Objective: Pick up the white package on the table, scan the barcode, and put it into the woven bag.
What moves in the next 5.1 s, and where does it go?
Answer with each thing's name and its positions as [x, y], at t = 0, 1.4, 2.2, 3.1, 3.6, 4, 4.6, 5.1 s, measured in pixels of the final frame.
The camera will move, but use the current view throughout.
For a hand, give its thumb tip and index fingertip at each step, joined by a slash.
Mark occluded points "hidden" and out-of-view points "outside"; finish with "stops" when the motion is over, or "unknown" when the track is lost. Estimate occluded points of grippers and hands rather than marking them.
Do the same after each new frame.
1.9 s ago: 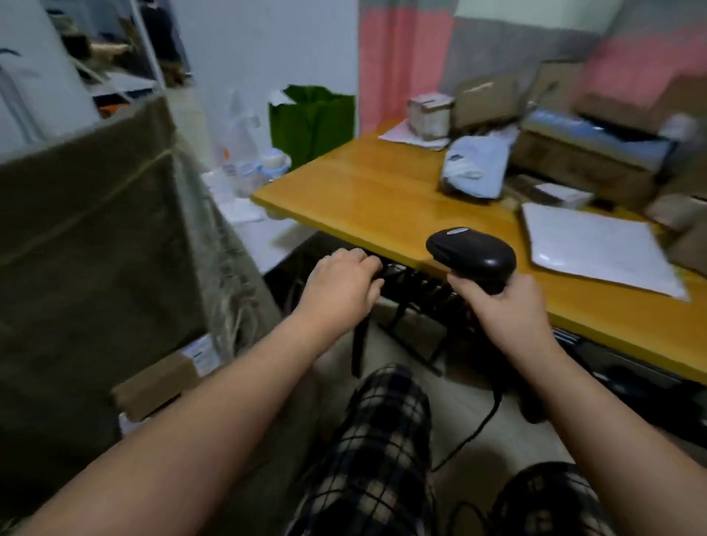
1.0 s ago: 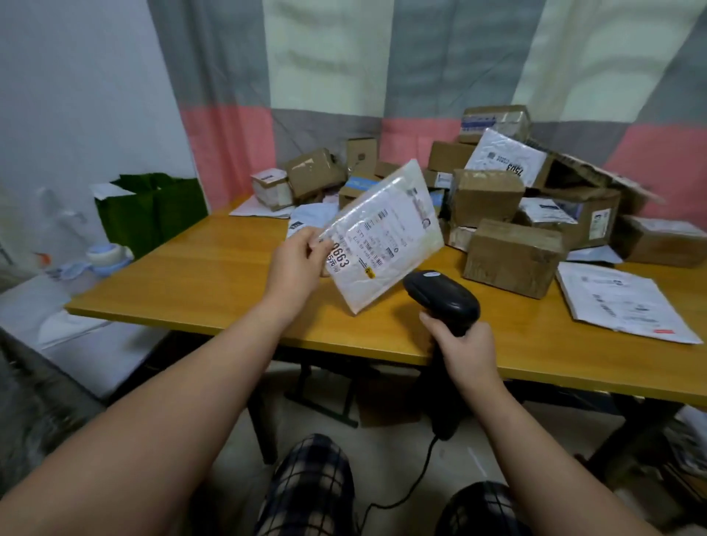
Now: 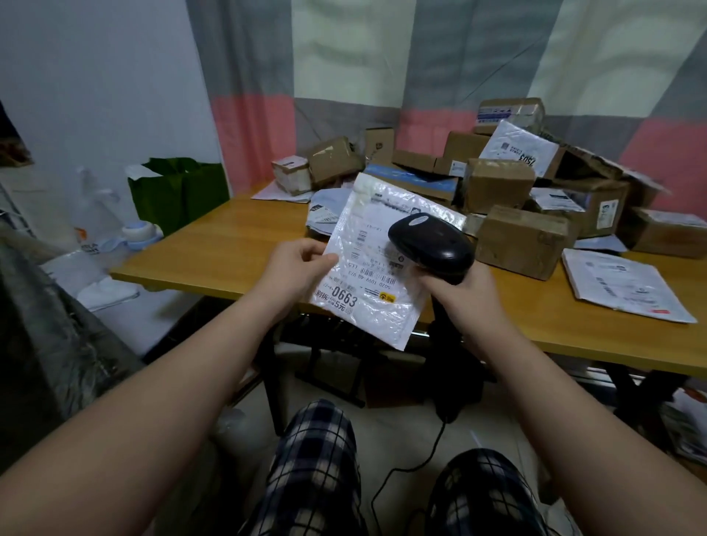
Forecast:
black barcode scanner: [433, 246] [415, 252] [393, 250] [82, 466] [79, 487] [113, 461] [330, 246] [373, 203]
flat white bubble mailer: [378, 260] [334, 238] [326, 235] outside outside hidden hidden hidden
left hand: [336, 256]/[337, 256] [312, 249]/[309, 250] [304, 243]/[302, 248] outside outside outside [276, 278]/[267, 266] [324, 209]/[308, 220]
right hand: [414, 278]/[420, 248] [389, 271]/[401, 264] [376, 270]/[385, 281] [71, 502]/[99, 486] [66, 521]/[106, 501] [105, 488]/[135, 480] [315, 262]/[327, 268] [366, 215]/[369, 212]

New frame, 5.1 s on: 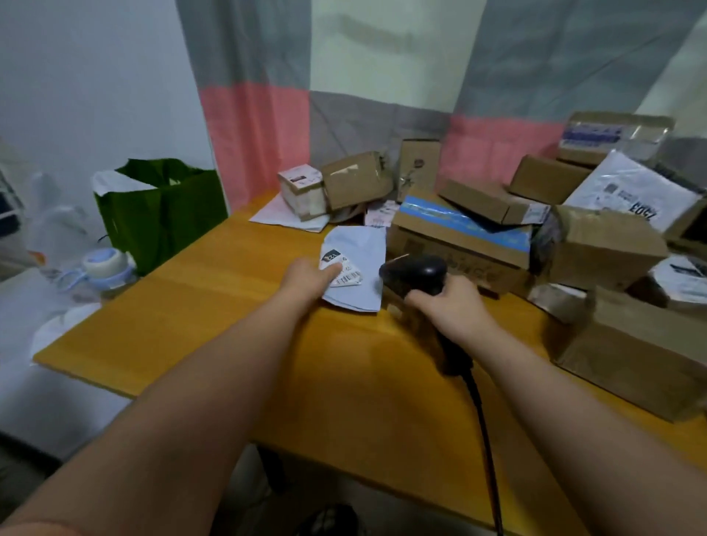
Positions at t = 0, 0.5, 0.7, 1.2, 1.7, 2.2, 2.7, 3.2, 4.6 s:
black barcode scanner: [415, 276] [413, 271] [414, 256] [521, 245] [497, 259] [498, 303] [466, 332] [346, 374] [193, 524]
bluish-white poly mailer: [353, 267] [346, 272] [362, 289] [450, 368] [426, 325] [378, 300] [355, 297] [228, 348] outside
left hand: [341, 263]/[319, 272] [327, 285]/[326, 288] [353, 299]/[285, 248] [461, 350]/[470, 271] [442, 281]/[438, 288] [369, 259]/[366, 267] [342, 257]/[336, 270] [208, 288]/[197, 311] outside
right hand: [404, 294]/[409, 291] [378, 297]/[398, 276] [398, 305]/[406, 258] [479, 313]/[465, 280] [450, 301]/[481, 257] [460, 321]/[464, 330] [437, 351]/[440, 370] [315, 407]/[331, 443] outside

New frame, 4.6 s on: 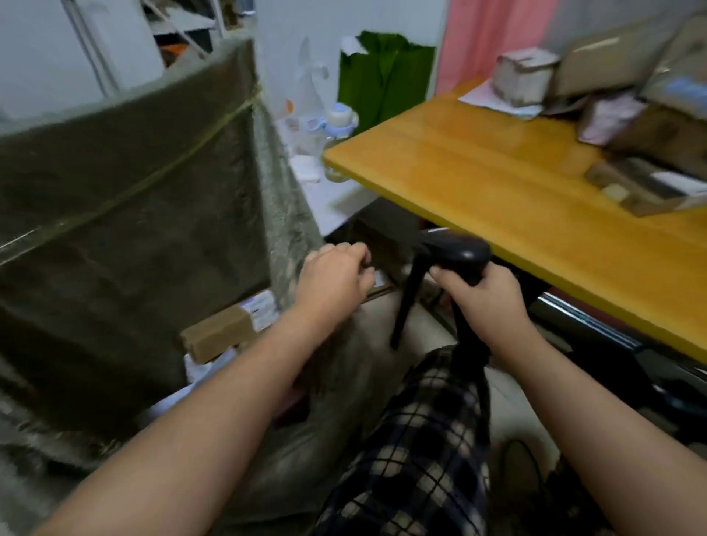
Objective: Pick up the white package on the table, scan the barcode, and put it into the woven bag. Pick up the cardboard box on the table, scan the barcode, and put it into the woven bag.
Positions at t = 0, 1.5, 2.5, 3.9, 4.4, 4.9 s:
black barcode scanner: [456, 255] outside outside outside outside outside
flat plain cardboard box with blue-white label: hidden outside [652, 168] outside outside outside
cardboard box with blue tape: [668, 127] outside [677, 209] stops
left hand: [373, 262]/[367, 254] [686, 70]/[677, 93] [664, 129]/[599, 117] [654, 146]/[625, 111] [654, 145]/[624, 109] [656, 137]/[628, 102]
right hand: [431, 266]/[442, 277] outside outside outside outside outside

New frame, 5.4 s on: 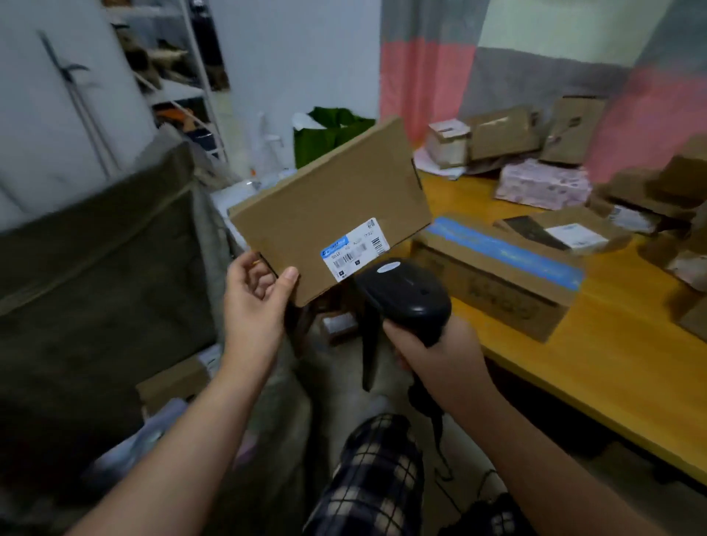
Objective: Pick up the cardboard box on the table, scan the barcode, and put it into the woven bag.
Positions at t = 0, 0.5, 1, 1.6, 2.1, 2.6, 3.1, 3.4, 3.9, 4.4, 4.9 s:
black barcode scanner: [407, 298] [285, 370] [289, 351] [291, 382] [459, 338] [617, 265] [677, 264] [664, 270] [627, 287] [580, 273] [606, 255]
flat plain cardboard box with blue-white label: [334, 212] [134, 358] [144, 379] [190, 430] hidden hidden hidden hidden hidden hidden hidden
cardboard box with blue tape: [497, 274] [497, 274] [497, 274] [497, 274] [497, 274] [492, 273] [514, 254] [513, 258] [495, 270] [518, 210] [522, 222]
left hand: [288, 273]/[265, 251] [100, 415]/[61, 403] [99, 403]/[81, 370] [185, 424]/[173, 411] [359, 324]/[358, 299] [451, 227]/[414, 218] [432, 196]/[433, 205] [441, 211]/[430, 223] [440, 239]/[420, 229] [496, 183]/[475, 128] [507, 173]/[487, 134]
right hand: [384, 325]/[398, 336] [261, 406]/[291, 376] [265, 399]/[269, 374] [277, 413]/[288, 387] [430, 359]/[445, 338] [575, 269]/[582, 265] [623, 256]/[645, 243] [605, 267]/[630, 255] [569, 295]/[594, 279] [535, 282]/[549, 272] [570, 267]/[568, 282]

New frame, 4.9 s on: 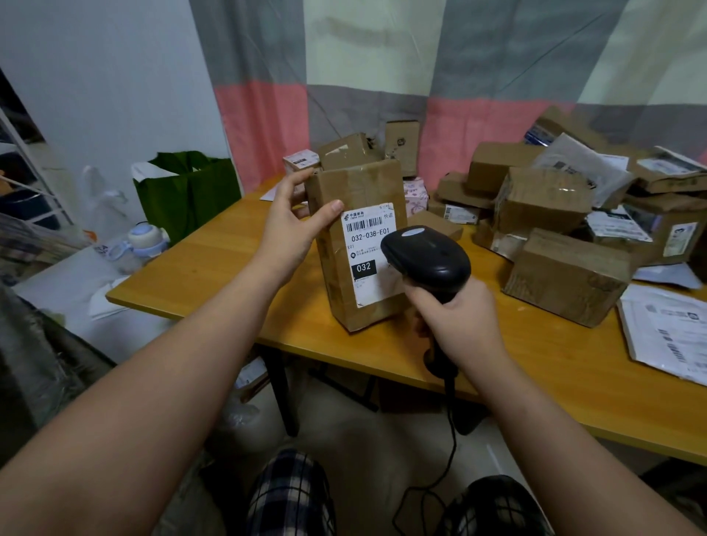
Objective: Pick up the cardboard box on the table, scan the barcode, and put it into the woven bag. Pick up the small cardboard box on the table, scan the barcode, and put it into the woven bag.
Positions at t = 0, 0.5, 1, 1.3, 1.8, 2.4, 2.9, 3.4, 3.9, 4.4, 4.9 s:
black barcode scanner: [428, 262] [421, 263] [401, 274] [250, 349] [45, 525] [143, 462] [359, 335] [485, 273] [482, 274] [461, 260] [448, 244]
cardboard box with blue tape: [361, 245] [359, 245] [333, 251] [129, 344] outside hidden hidden hidden hidden hidden hidden
small flat cardboard box with phone drawing: [440, 225] [440, 225] [440, 225] [440, 225] [440, 225] [440, 225] [440, 225] [415, 239] [408, 267] [418, 249] [384, 239]
left hand: [340, 202]/[315, 169] [339, 203]/[314, 171] [305, 213]/[272, 179] [70, 327]/[8, 292] outside [55, 515]/[41, 483] [279, 352]/[278, 329] [413, 274]/[390, 235] [397, 301]/[376, 267] [427, 318]/[407, 284] [334, 182]/[333, 189]
right hand: [403, 280]/[410, 291] [401, 286]/[407, 300] [377, 297]/[384, 315] [228, 383]/[253, 402] outside [130, 498]/[144, 502] [340, 356]/[344, 365] [461, 289]/[461, 297] [458, 286]/[460, 305] [400, 273]/[426, 263] [428, 290]/[439, 248]

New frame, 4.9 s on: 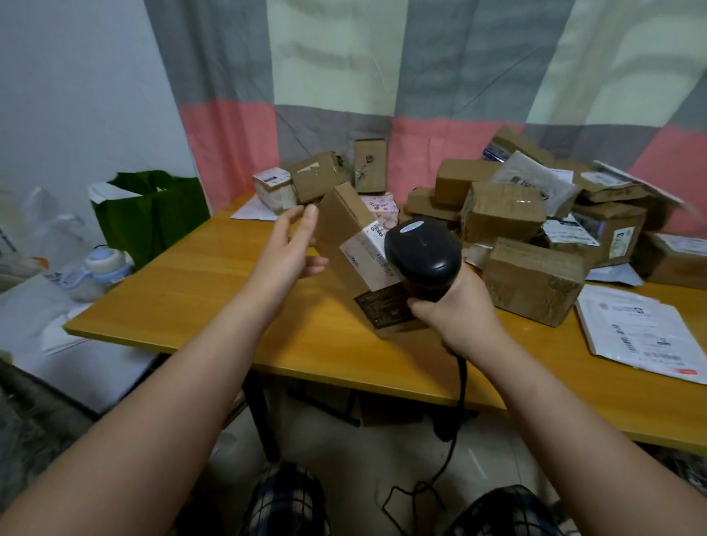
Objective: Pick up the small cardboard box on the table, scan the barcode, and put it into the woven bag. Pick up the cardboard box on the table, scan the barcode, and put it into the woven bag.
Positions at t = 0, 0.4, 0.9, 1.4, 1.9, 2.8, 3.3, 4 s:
black barcode scanner: [423, 256] [396, 291] [410, 300] [400, 324] [397, 327] [187, 437] outside [187, 436]
small flat cardboard box with phone drawing: [362, 254] [337, 285] [339, 264] [338, 269] [336, 270] [97, 386] outside hidden
left hand: [311, 201]/[310, 208] [314, 259]/[304, 271] [299, 293]/[287, 282] [303, 302]/[279, 290] [299, 302]/[277, 289] [25, 506]/outside outside [72, 478]/[62, 453]
right hand: [407, 301]/[415, 261] [414, 317]/[404, 295] [390, 311]/[396, 315] [381, 337]/[391, 347] [381, 341]/[391, 355] [167, 483]/[173, 465] outside [172, 467]/[186, 459]

